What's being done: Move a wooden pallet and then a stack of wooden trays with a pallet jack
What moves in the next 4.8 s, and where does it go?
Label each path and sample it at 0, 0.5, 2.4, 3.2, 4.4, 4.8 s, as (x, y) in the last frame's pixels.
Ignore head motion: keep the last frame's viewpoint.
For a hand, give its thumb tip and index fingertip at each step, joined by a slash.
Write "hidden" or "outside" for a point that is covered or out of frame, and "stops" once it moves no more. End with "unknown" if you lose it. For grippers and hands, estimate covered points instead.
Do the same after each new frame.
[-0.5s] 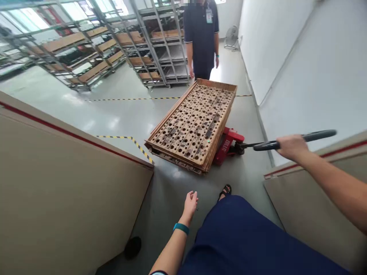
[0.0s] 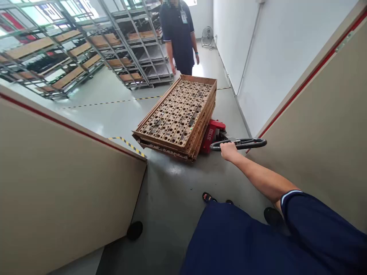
red pallet jack: (216, 136) (215, 151) (212, 225) (250, 272) outside outside
stack of perforated wooden trays: (178, 117) (172, 132) (172, 186) (187, 237) outside outside
right hand: (223, 151)/(223, 148) (200, 172)/(199, 166) (288, 237)/(296, 234) outside outside outside

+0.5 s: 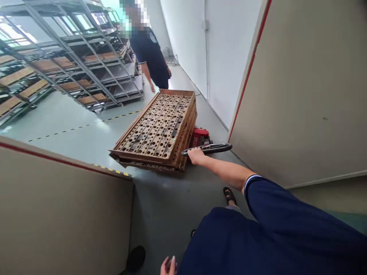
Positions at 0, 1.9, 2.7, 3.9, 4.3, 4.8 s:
red pallet jack: (201, 139) (213, 193) (250, 208) outside outside outside
stack of perforated wooden trays: (159, 130) (172, 167) (196, 190) (229, 254) outside hidden
left hand: (168, 252)/(166, 255) (266, 191)/(265, 190) (264, 264)/(260, 257) outside outside unknown
right hand: (192, 160)/(190, 156) (267, 176)/(271, 173) (292, 239)/(287, 230) outside outside outside

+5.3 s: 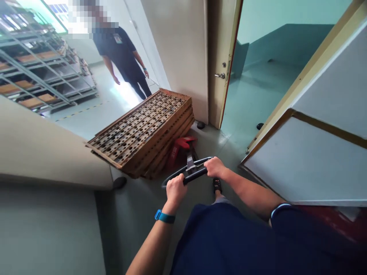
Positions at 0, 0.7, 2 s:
red pallet jack: (185, 149) (205, 197) outside
stack of perforated wooden trays: (144, 132) (164, 170) hidden
left hand: (184, 183)/(184, 183) (188, 267)/(189, 268) unknown
right hand: (209, 172)/(208, 170) (223, 265)/(225, 250) outside

